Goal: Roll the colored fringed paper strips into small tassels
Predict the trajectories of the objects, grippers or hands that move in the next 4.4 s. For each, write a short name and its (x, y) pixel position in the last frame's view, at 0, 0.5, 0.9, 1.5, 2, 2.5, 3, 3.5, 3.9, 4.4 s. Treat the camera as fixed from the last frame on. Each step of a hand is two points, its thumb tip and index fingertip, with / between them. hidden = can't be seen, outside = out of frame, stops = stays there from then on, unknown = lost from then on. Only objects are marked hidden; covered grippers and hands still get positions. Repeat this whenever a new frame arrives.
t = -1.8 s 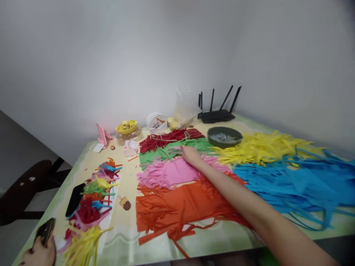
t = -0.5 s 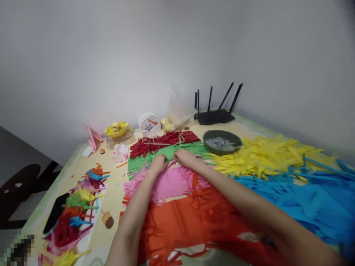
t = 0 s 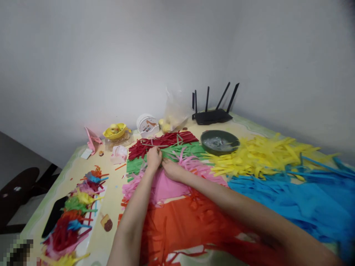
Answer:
green fringed paper strip: (165, 155) (104, 147) (146, 199) (171, 242) outside outside outside outside outside outside
left hand: (160, 151)/(160, 151) (124, 143)/(122, 142) (131, 211)/(134, 211) outside outside unknown
right hand: (162, 168)/(160, 165) (161, 153)/(161, 148) (146, 235)/(136, 201) outside outside unknown

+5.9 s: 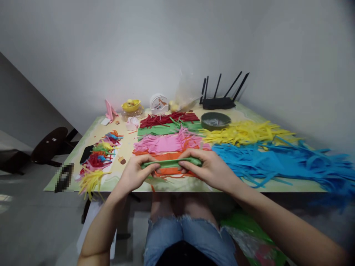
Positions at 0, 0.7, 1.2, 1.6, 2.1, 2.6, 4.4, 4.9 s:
green fringed paper strip: (169, 163) (168, 164) (169, 167) (168, 167) (170, 172) (170, 169) hidden (177, 158)
left hand: (161, 166)/(159, 172) (156, 169)/(156, 173) (158, 169)/(158, 169) (156, 171)/(162, 172) (164, 174)/(170, 169) (160, 173)/(171, 171) unknown
right hand: (179, 163)/(178, 165) (179, 163)/(178, 166) (180, 164)/(178, 164) (181, 169)/(176, 171) (184, 174)/(174, 179) (175, 170)/(168, 169) (205, 112)/(204, 113) (181, 148)/(178, 148)

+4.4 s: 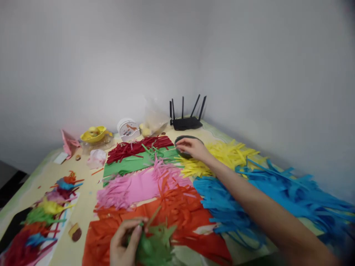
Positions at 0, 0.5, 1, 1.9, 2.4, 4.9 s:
right hand: (178, 147)/(177, 146) outside/(144, 264) outside outside outside unknown

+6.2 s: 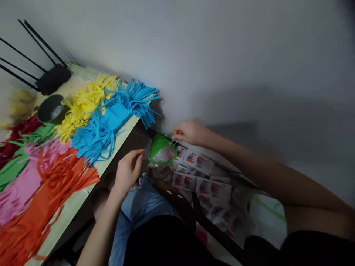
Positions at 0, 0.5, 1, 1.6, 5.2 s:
thin white string: (160, 148) (168, 144) (173, 141) (172, 137) (101, 250)
left hand: (142, 156)/(146, 152) (166, 146)/(170, 145) (167, 144)/(168, 143) (168, 141)/(169, 135) unknown
right hand: (172, 138)/(176, 139) (174, 145)/(170, 146) (184, 142)/(182, 144) (177, 135)/(176, 137) (102, 250)/(109, 247)

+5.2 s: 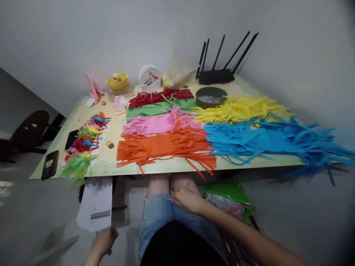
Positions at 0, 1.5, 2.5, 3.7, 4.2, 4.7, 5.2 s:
thin white string: (166, 198) (169, 152) (151, 156) (149, 174) (121, 165) (115, 172) (114, 174)
right hand: (170, 200)/(172, 203) (209, 88)/(210, 87) (158, 143)/(159, 148) (147, 162)/(148, 165) (98, 150)/(100, 148) (93, 153)/(95, 150) (92, 157)/(94, 154)

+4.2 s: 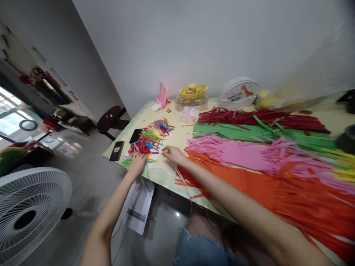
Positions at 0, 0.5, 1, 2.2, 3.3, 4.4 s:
green fringed paper strip: (130, 163) (130, 163) (130, 163) (117, 158) (235, 219) (241, 215)
bunch of multicolored paper tassels: (142, 147) (142, 147) (142, 148) (110, 145) (278, 214) (271, 204)
thin white string: (182, 180) (168, 181) (167, 182) (154, 177) (290, 193) (284, 176)
left hand: (144, 161)/(148, 155) (145, 159)/(150, 153) (142, 160)/(147, 154) (102, 141)/(101, 144) (294, 190)/(274, 180) (271, 186)/(284, 180)
right hand: (163, 153)/(163, 151) (152, 152)/(153, 149) (150, 156)/(152, 153) (155, 146)/(158, 143) (300, 198)/(280, 198) (315, 203)/(281, 165)

